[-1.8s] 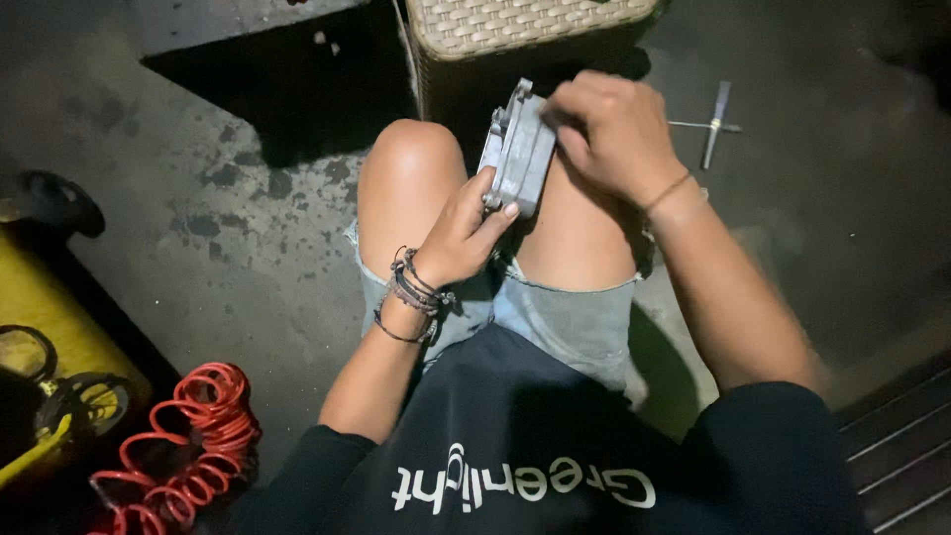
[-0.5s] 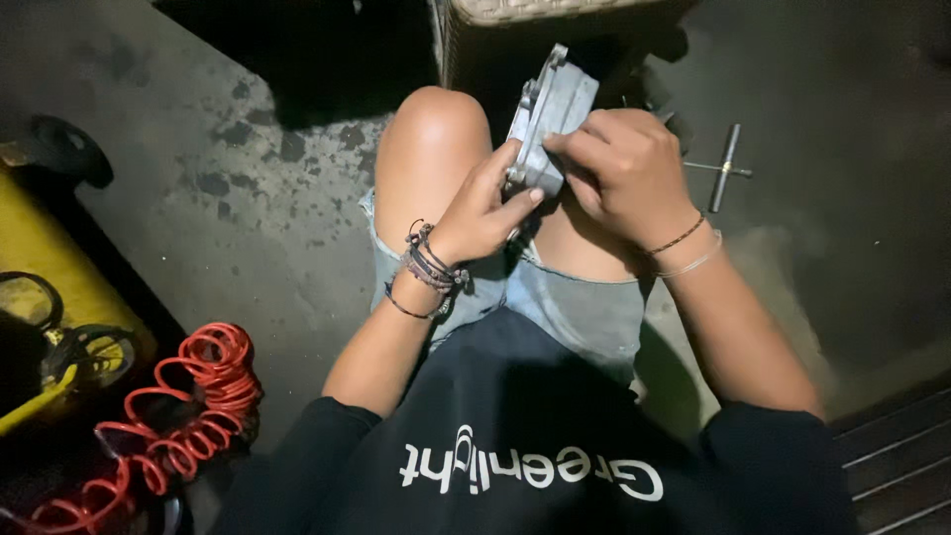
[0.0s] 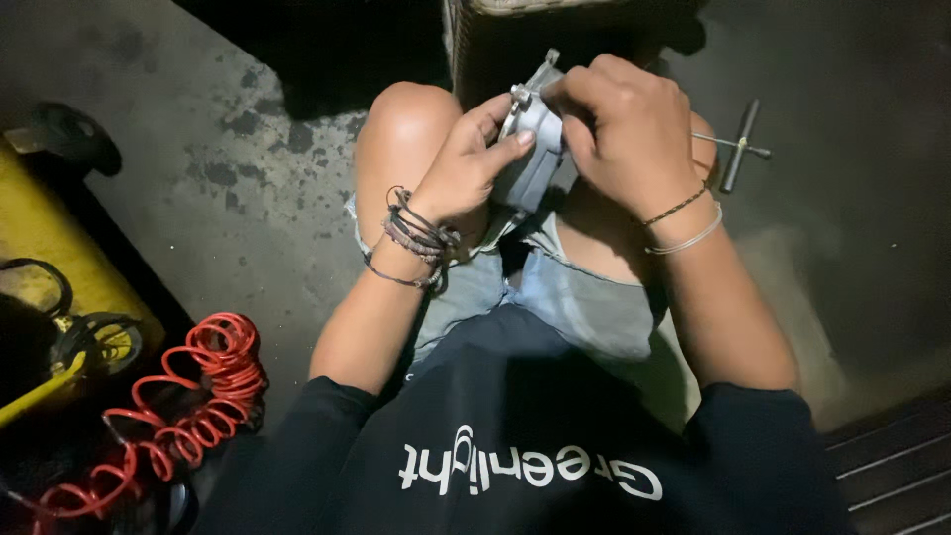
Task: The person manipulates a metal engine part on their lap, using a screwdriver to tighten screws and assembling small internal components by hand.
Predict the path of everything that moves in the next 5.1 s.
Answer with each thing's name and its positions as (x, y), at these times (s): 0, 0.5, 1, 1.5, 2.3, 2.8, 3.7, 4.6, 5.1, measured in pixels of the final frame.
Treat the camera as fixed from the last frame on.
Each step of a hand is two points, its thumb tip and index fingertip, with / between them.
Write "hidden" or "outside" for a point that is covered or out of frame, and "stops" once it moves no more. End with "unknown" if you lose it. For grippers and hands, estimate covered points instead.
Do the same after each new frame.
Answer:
grey metal engine cover: (532, 141) (526, 145) (535, 125) (558, 128) (556, 129) (549, 118) (555, 137) stops
T-handle screwdriver: (701, 138) (681, 141) (684, 169) (686, 214) (686, 209) (689, 185) (706, 186) (714, 201) (713, 200)
left hand: (534, 131)/(541, 122) (523, 146)/(530, 135) (536, 136)/(529, 156) (548, 139)/(546, 159) (553, 151)/(536, 173) (558, 170)/(538, 176) (540, 193)/(537, 204) (544, 199)/(540, 208) (540, 200)/(533, 211)
right hand: (572, 118)/(552, 102) (554, 129)/(542, 120) (562, 132)/(553, 119) (576, 154)/(566, 144) (594, 142)/(578, 138) (564, 130)/(571, 139) (571, 193)/(574, 187) (568, 190)/(574, 185) (571, 197)/(574, 193)

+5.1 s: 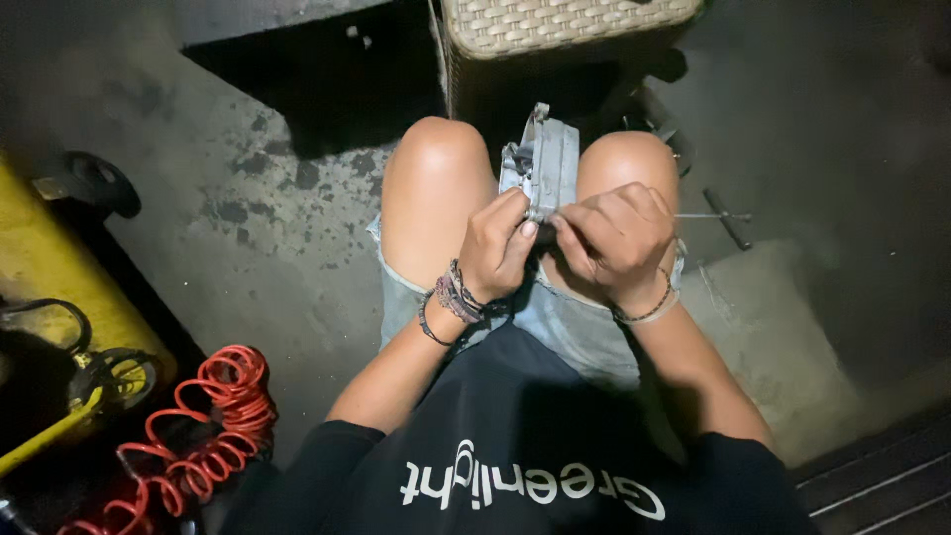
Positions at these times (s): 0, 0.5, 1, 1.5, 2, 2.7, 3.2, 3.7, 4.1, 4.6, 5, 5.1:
grey metal engine cover: (544, 168) (542, 165) (541, 167) (540, 165) (545, 165) (530, 184) (532, 183) (538, 180) stops
T-handle screwdriver: (689, 215) (685, 211) (681, 209) (681, 207) (678, 206) (671, 179) (670, 182) (671, 193) (667, 193) (662, 195) (667, 192) (670, 192)
left hand: (530, 222)/(524, 233) (515, 191)/(521, 218) (517, 176)/(535, 178) (526, 183)/(536, 160) (528, 184)/(539, 161) (515, 179)/(523, 156) (518, 180)/(525, 156) (524, 177)/(533, 154) (525, 171)/(534, 146) (532, 175)/(535, 141) (538, 183)/(538, 146) (538, 183)/(539, 146)
right hand: (558, 218)/(562, 214) (551, 199)/(556, 196) (549, 194)/(553, 191) (556, 172)/(561, 171) (553, 173)/(557, 168) (537, 165)/(553, 169) (538, 175)/(542, 169) (540, 172)/(544, 170) stops

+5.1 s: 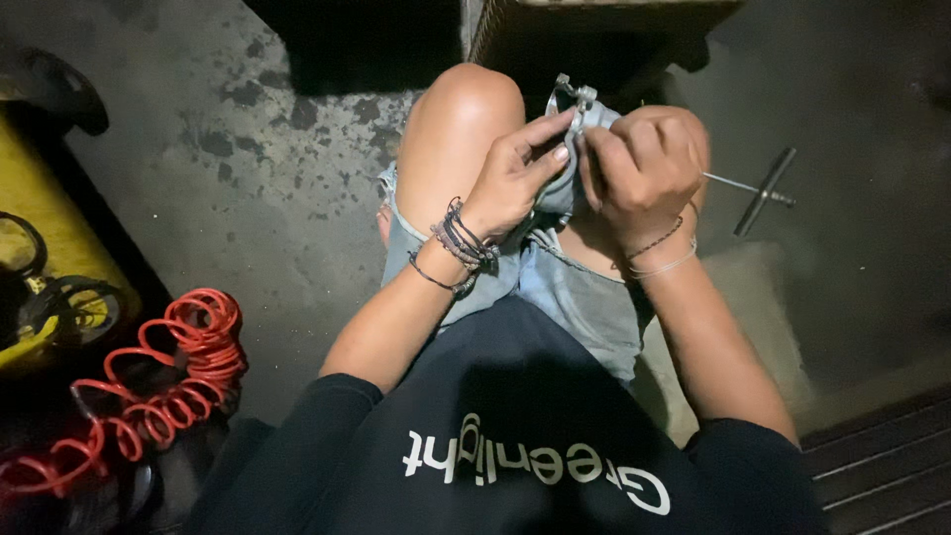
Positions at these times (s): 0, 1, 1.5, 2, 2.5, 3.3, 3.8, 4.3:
T-handle screwdriver: (719, 178) (722, 179) (723, 174) (723, 177) (721, 193) (724, 188) (720, 182) (715, 200)
left hand: (569, 153)/(575, 113) (565, 158)/(570, 119) (568, 159)/(570, 120) (570, 165)/(575, 131) (571, 165)/(574, 135) (568, 164)/(572, 136) (569, 166)/(574, 135) (547, 148)/(546, 153)
right hand: (584, 132)/(592, 132) (596, 128)/(598, 122) (594, 123)/(594, 124) (588, 129)/(597, 129) (606, 140)/(595, 137) (617, 143)/(589, 130) (597, 137)/(590, 139) (632, 137)/(639, 127)

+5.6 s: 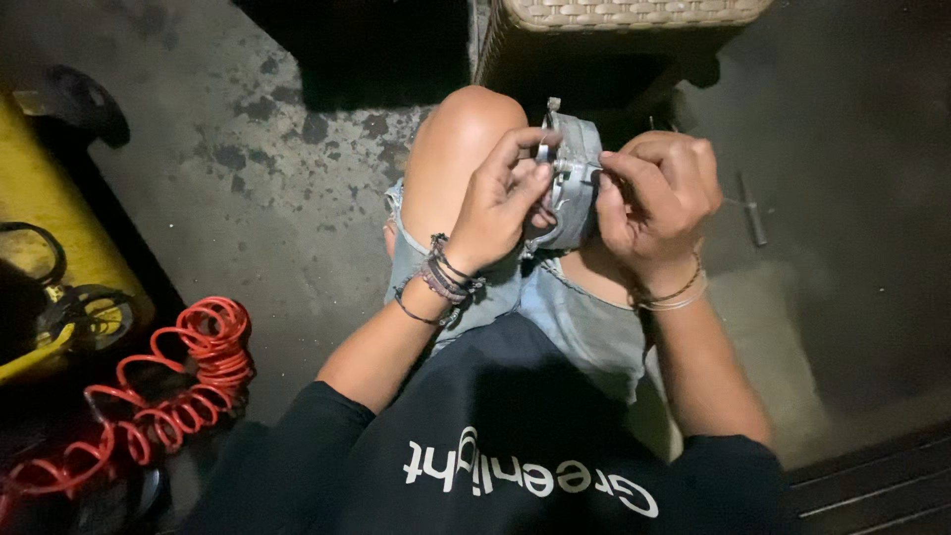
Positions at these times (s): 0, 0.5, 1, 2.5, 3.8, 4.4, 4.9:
T-handle screwdriver: (722, 199) (714, 219) (718, 230) (751, 208) (742, 221) (738, 224) (744, 188)
left hand: (544, 168)/(554, 139) (556, 169)/(576, 145) (565, 175)/(585, 152) (562, 172)/(585, 150) (568, 175)/(589, 153) (567, 176)/(587, 153) (564, 222)/(567, 158)
right hand: (603, 164)/(601, 160) (583, 198)/(581, 167) (592, 195)/(592, 180) (602, 170)/(609, 182) (604, 181)/(601, 167) (585, 190)/(593, 168) (597, 188)/(599, 185)

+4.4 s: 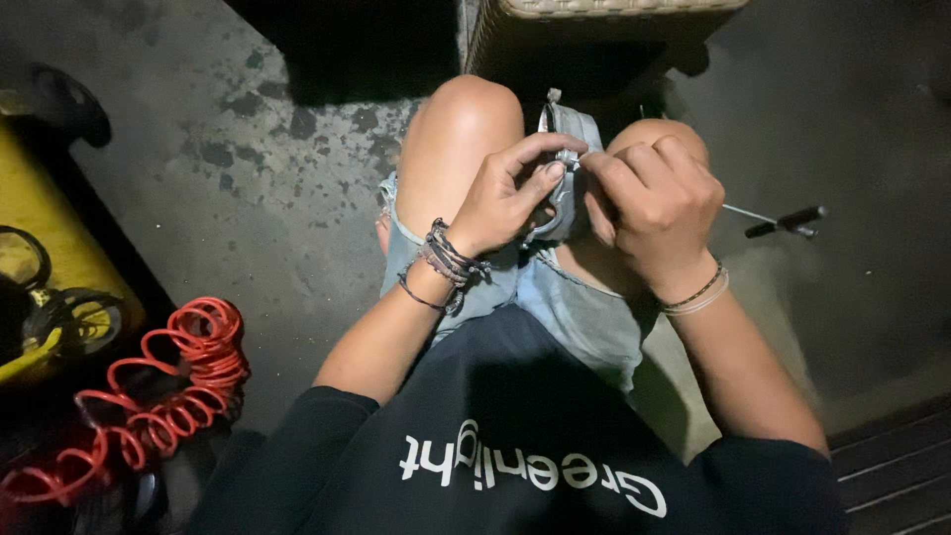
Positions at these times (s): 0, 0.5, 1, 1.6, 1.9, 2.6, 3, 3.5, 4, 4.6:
T-handle screwdriver: (734, 210) (740, 173) (709, 122) (711, 130) (710, 148) (726, 221) (666, 287) (670, 288) (672, 286) (680, 280)
left hand: (562, 165)/(582, 142) (560, 212)/(562, 147) (566, 234)/(565, 149) (550, 208)/(561, 145) (532, 188)/(559, 139) (556, 187)/(579, 144) (563, 194)/(580, 157) (562, 190)/(577, 154) (557, 188)/(571, 153) (552, 188)/(569, 150)
right hand: (580, 178)/(589, 156) (593, 176)/(595, 173) (586, 185)/(583, 190) (572, 175)/(569, 169) (572, 178)/(573, 171) (624, 187)/(606, 173) (595, 221)/(584, 210) (597, 215)/(586, 211) stops

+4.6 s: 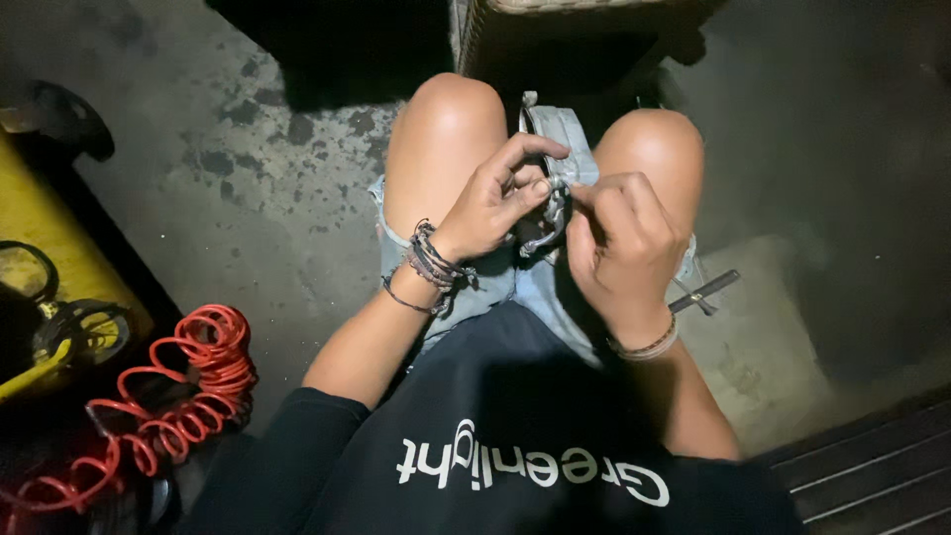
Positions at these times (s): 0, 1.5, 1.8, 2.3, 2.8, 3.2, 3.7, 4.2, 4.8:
grey metal engine cover: (556, 171) (561, 166) (565, 151) (558, 155) (558, 232) (574, 200) (533, 66) (523, 42) (530, 18)
T-handle screwdriver: (675, 273) (703, 262) (682, 251) (675, 212) hidden hidden hidden hidden hidden
left hand: (543, 184)/(559, 145) (565, 171)/(565, 126) (553, 123)/(540, 105) (545, 146)/(536, 106) (538, 244)/(574, 125) (548, 184)/(588, 150) (534, 91)/(503, 19) (540, 89)/outside (546, 80)/outside
right hand: (586, 204)/(575, 200) (630, 161)/(599, 140) (560, 187)/(583, 135) (552, 185)/(570, 163) (603, 221)/(616, 215) (623, 170)/(643, 161) (630, 7)/(639, 15) (544, 78)/(576, 47) (559, 14)/(576, 1)

